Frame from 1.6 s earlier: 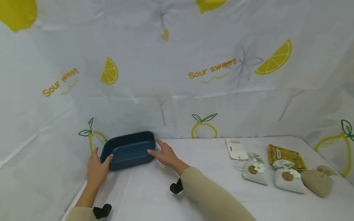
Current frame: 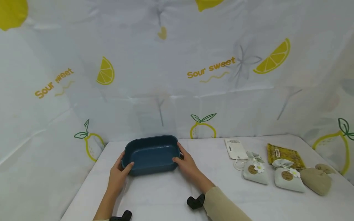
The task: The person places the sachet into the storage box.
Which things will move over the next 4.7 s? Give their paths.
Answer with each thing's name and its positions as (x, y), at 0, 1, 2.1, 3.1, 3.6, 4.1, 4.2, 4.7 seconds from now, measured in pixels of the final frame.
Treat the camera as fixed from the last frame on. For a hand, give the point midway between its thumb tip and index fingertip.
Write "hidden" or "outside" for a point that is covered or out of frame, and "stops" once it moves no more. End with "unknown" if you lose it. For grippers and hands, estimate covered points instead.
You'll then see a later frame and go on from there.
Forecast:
dark blue storage box: (152, 155) (197, 158) (200, 158) (200, 158) (201, 159) stops
white sachet with flower: (255, 170) (255, 170) hidden (252, 168) (253, 167) (253, 166) (253, 166) (253, 162)
left hand: (132, 157) (178, 157) (181, 157) (181, 157) (182, 158) (178, 151) (180, 153) (181, 154)
right hand: (179, 150) (229, 158) (238, 155) (246, 169) (249, 167) (249, 167) (250, 167) (249, 160)

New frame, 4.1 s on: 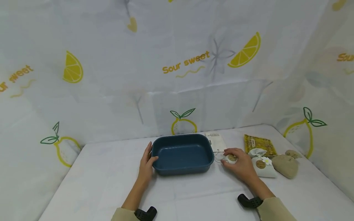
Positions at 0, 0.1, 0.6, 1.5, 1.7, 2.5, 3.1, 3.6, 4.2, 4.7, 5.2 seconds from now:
white sachet with flower: (231, 158) (231, 158) (230, 154) (195, 145) (193, 144) (194, 154) stops
right hand: (228, 159) (228, 159) (226, 153) (194, 145) (192, 146) (196, 143) (217, 134) (215, 138) (223, 140) (227, 149) (222, 146)

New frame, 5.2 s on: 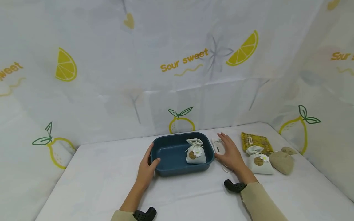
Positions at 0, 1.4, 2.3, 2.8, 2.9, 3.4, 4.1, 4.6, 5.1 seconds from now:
flat white packet with string: (218, 145) (226, 148) (209, 145) (188, 144) (184, 144) (174, 146) (178, 155) stops
right hand: (220, 144) (227, 147) (208, 139) (186, 141) (183, 142) (171, 141) (180, 143) (213, 145) (247, 150)

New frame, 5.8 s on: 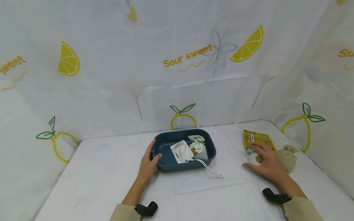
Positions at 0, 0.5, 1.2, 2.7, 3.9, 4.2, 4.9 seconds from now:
white sachet with flower: (257, 158) (255, 159) (235, 161) (185, 155) (178, 153) stops
right hand: (250, 157) (252, 159) (234, 161) (180, 155) (176, 147) (198, 139) (262, 134)

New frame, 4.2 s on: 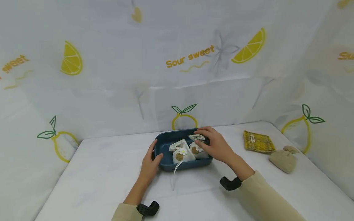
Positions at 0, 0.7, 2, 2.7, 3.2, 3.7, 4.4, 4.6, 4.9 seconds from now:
tan burlap sachet: (283, 160) hidden (280, 156) (278, 149) (246, 148) (213, 142) (189, 144) (188, 144) (187, 145)
right hand: (200, 139) (263, 135) (278, 156) (275, 148) (244, 148) (211, 144) (188, 147) (186, 147) (182, 145)

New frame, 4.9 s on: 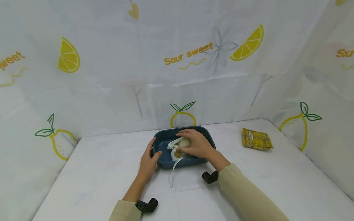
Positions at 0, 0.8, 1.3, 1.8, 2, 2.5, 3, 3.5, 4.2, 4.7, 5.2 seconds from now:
yellow patterned packet: (257, 139) (257, 139) (257, 139) (252, 136) (251, 136) (252, 139) (252, 138) (250, 142) (226, 137) (194, 139) (173, 143)
right hand: (181, 143) (214, 134) (241, 133) (252, 135) (251, 137) (254, 141) (252, 139) (251, 140) (225, 136) (193, 138) (171, 143)

